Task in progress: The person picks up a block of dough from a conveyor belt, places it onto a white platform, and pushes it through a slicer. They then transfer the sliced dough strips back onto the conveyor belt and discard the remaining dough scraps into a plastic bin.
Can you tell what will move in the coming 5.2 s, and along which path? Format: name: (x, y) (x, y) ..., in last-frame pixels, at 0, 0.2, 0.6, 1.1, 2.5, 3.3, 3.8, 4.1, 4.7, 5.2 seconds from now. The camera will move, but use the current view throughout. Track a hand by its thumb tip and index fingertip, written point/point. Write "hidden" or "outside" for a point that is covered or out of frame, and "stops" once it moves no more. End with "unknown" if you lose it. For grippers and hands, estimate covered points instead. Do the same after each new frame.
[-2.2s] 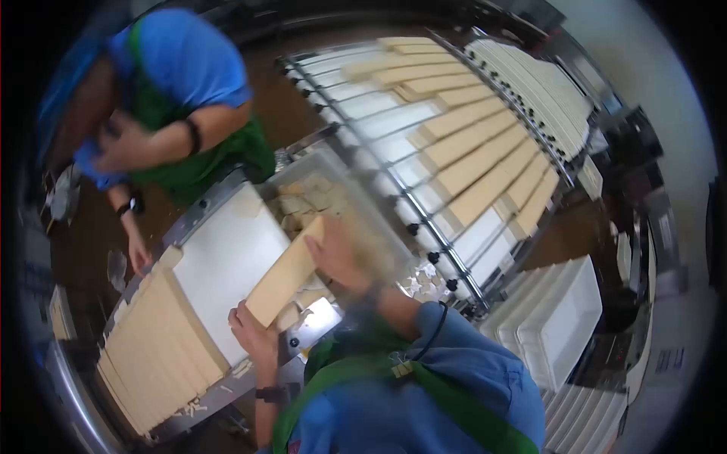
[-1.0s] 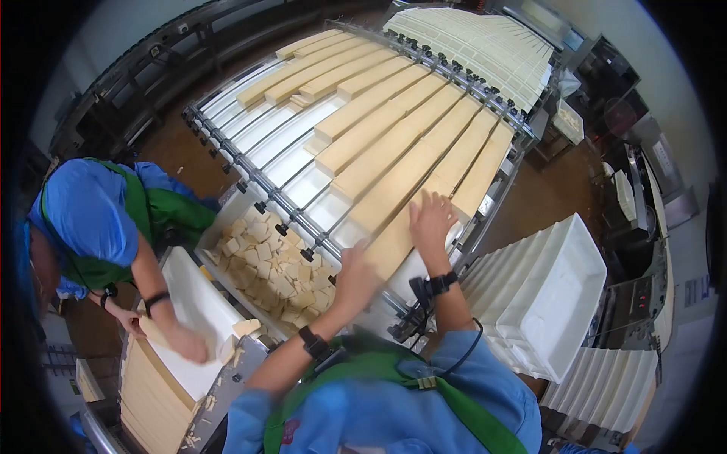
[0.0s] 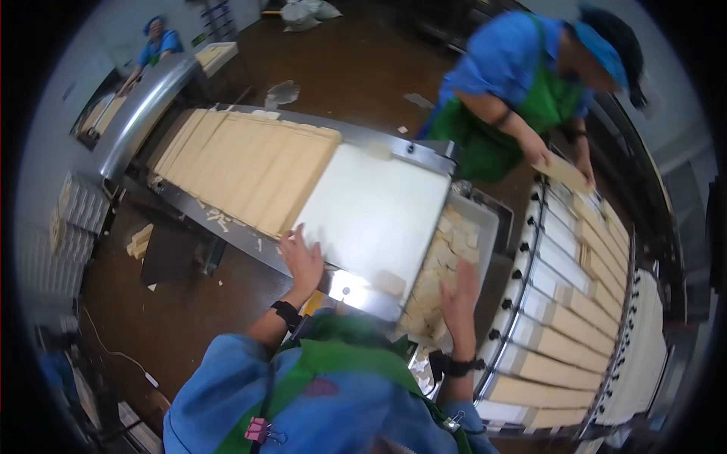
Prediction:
long beige dough block: (309, 187) (309, 187) (300, 183) (330, 196) (483, 412) (499, 414) (526, 421) stops
long beige dough block: hidden hidden hidden hidden hidden hidden hidden (298, 198) (285, 180) (303, 182)
left hand: (317, 246)/(299, 224) (289, 236)/(265, 220) (289, 228)/(267, 211) (308, 235)/(289, 212) (471, 430)/(491, 411) (483, 416)/(503, 403) (443, 326)/(455, 302) (349, 278)/(351, 267) (285, 229)/(261, 213) (298, 230)/(277, 209)
right hand: (443, 282)/(460, 260) (359, 210)/(364, 188) (318, 148)/(327, 137) (352, 159)/(363, 152) (532, 418)/(530, 420) (483, 423)/(510, 416) (488, 406)/(514, 395) (439, 332)/(451, 306) (313, 155)/(320, 138) (335, 159)/(347, 150)

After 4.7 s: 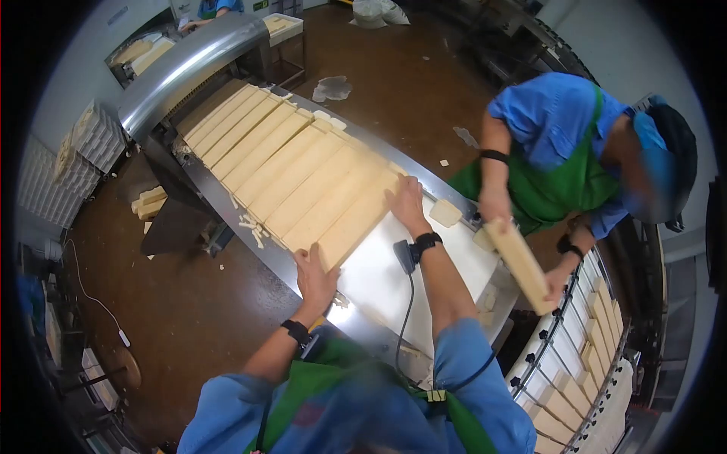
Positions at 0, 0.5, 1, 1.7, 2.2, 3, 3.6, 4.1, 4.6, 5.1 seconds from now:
long beige dough block: (358, 221) (376, 232) (431, 286) (567, 339) (579, 362) (584, 372) stops
long beige dough block: hidden hidden hidden hidden hidden hidden (367, 233) (343, 220) (348, 218) (441, 282)
left hand: (336, 269)/(314, 244) (352, 273)/(334, 245) (382, 299)/(386, 267) (557, 340)/(579, 327) (575, 369)/(590, 346) (561, 347)/(560, 344) (321, 280)/(308, 269) (325, 258)/(304, 237) (336, 261)/(317, 236) (372, 296)/(378, 258)
right hand: (385, 191)/(398, 173) (406, 202)/(420, 194) (463, 283)/(480, 284) (592, 353)/(592, 355) (583, 373)/(594, 376) (580, 386)/(595, 380) (402, 284)/(404, 255) (376, 179)/(386, 174) (383, 185)/(395, 179) (459, 273)/(470, 277)

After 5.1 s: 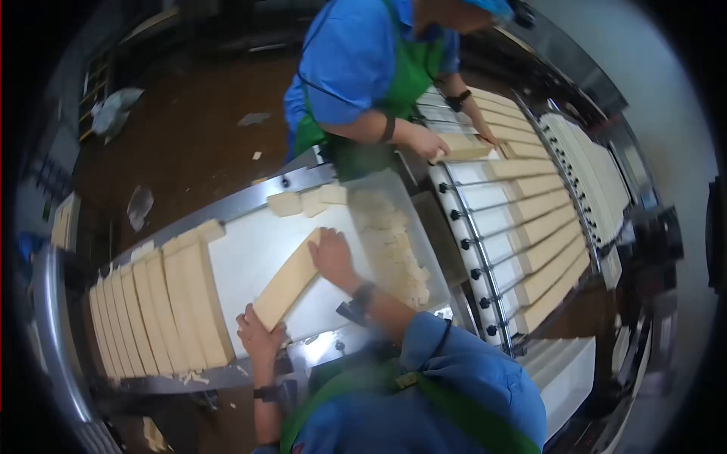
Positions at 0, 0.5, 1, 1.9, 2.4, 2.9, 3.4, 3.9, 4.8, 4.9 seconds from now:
long beige dough block: (290, 280) (442, 219) (486, 194) (494, 192) (502, 192) stops
long beige dough block: hidden hidden hidden hidden (199, 311) (199, 311) (202, 309) (236, 293) (474, 228) (485, 224)
left hand: (283, 331)/(252, 305) (401, 251)/(399, 220) (481, 206)/(480, 177) (456, 195)/(451, 181) (339, 314)/(338, 310) (221, 364)/(203, 370) (225, 346)/(198, 351) (242, 338)/(214, 333) (448, 256)/(452, 223) (469, 248)/(474, 214)
right hand: (311, 243)/(324, 233) (478, 198)/(485, 193) (502, 180)/(509, 185) (466, 198)/(477, 181) (385, 232)/(374, 227) (217, 334)/(199, 321) (187, 261)/(188, 242) (233, 244)/(242, 232) (516, 209)/(520, 207) (523, 205)/(526, 205)

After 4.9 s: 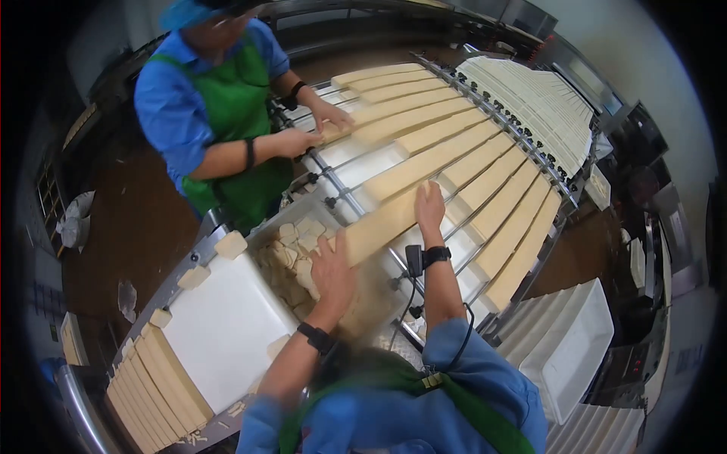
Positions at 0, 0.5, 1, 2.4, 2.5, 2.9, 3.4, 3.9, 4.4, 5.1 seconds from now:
long beige dough block: (383, 225) (409, 205) (421, 197) stops
left hand: (354, 266)/(339, 230) (385, 219)/(380, 197) (342, 264)/(337, 235) (327, 347)/(327, 331) (327, 349)/(326, 333) (331, 354)/(328, 338) (331, 354)/(325, 334) (331, 353)/(326, 333) (330, 351)/(323, 329) (282, 369)/(270, 359)
right hand: (424, 184)/(431, 180) (398, 208)/(409, 193) (382, 232)/(375, 217) (381, 225)/(378, 224) (381, 223)/(374, 213) (382, 224)/(374, 206) (380, 229)/(374, 204) (382, 220)/(381, 197) (389, 214)/(388, 192) (387, 214)/(388, 192)

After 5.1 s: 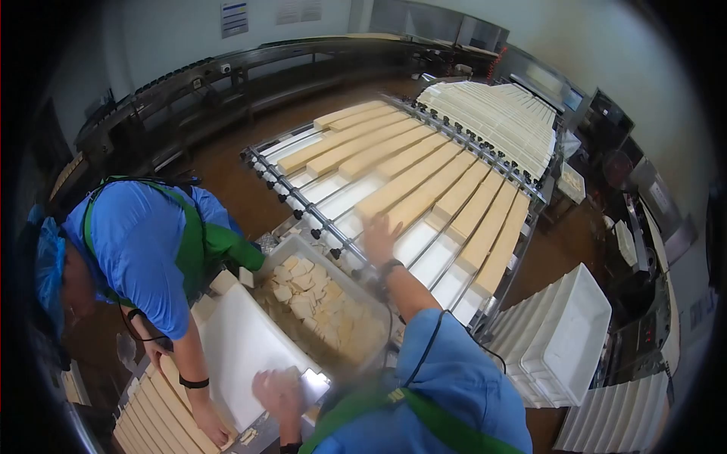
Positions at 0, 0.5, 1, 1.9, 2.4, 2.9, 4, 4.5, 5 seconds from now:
long beige dough block: hidden (184, 405) (184, 405) (184, 405) (185, 402) (210, 374) (408, 243) (417, 234) (421, 227)
left hand: (290, 382)/(278, 372) (231, 416)/(216, 421) (227, 414)/(213, 425) (222, 431)/(208, 441) (218, 425)/(199, 437) (229, 408)/(203, 407) (399, 266)/(383, 244) (404, 253)/(389, 228) (395, 257)/(374, 231)
right hand: (368, 235)/(366, 216) (267, 278)/(252, 256) (240, 332)/(219, 316) (188, 354)/(174, 346) (163, 372)/(157, 361) (202, 329)/(202, 316) (423, 211)/(432, 218) (429, 216)/(443, 207) (394, 259)/(399, 236)

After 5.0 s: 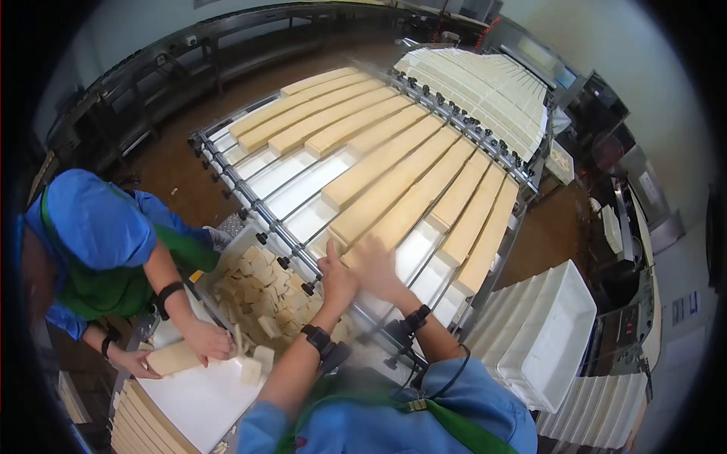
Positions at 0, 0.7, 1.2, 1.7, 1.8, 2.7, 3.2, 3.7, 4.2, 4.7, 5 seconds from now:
long beige dough block: hidden (159, 423) (159, 423) (160, 426) (161, 421) (252, 345) (403, 271) (404, 259) (345, 312) hidden hidden
long beige dough block: hidden hidden (165, 425) (165, 425) (165, 425) (165, 425) (165, 425) (165, 425) (165, 425) (174, 412) (178, 409)
left hand: (352, 270)/(326, 239) (297, 296)/(273, 270) (190, 444)/outside (189, 443)/(176, 453) (191, 439)/(175, 447) (249, 376)/(220, 356) (392, 310)/(375, 278) (369, 298)/(363, 270) (194, 413)/(176, 417) (189, 446)/outside (191, 442)/(176, 453)
right hand: (352, 269)/(358, 241) (358, 267)/(353, 238) (168, 350)/(153, 337) (138, 400)/(132, 389) (141, 389)/(135, 375) (296, 292)/(308, 276) (420, 233)/(432, 227) (380, 293)/(386, 259) (211, 346)/(192, 326) (133, 395)/(124, 384) (137, 396)/(131, 384)

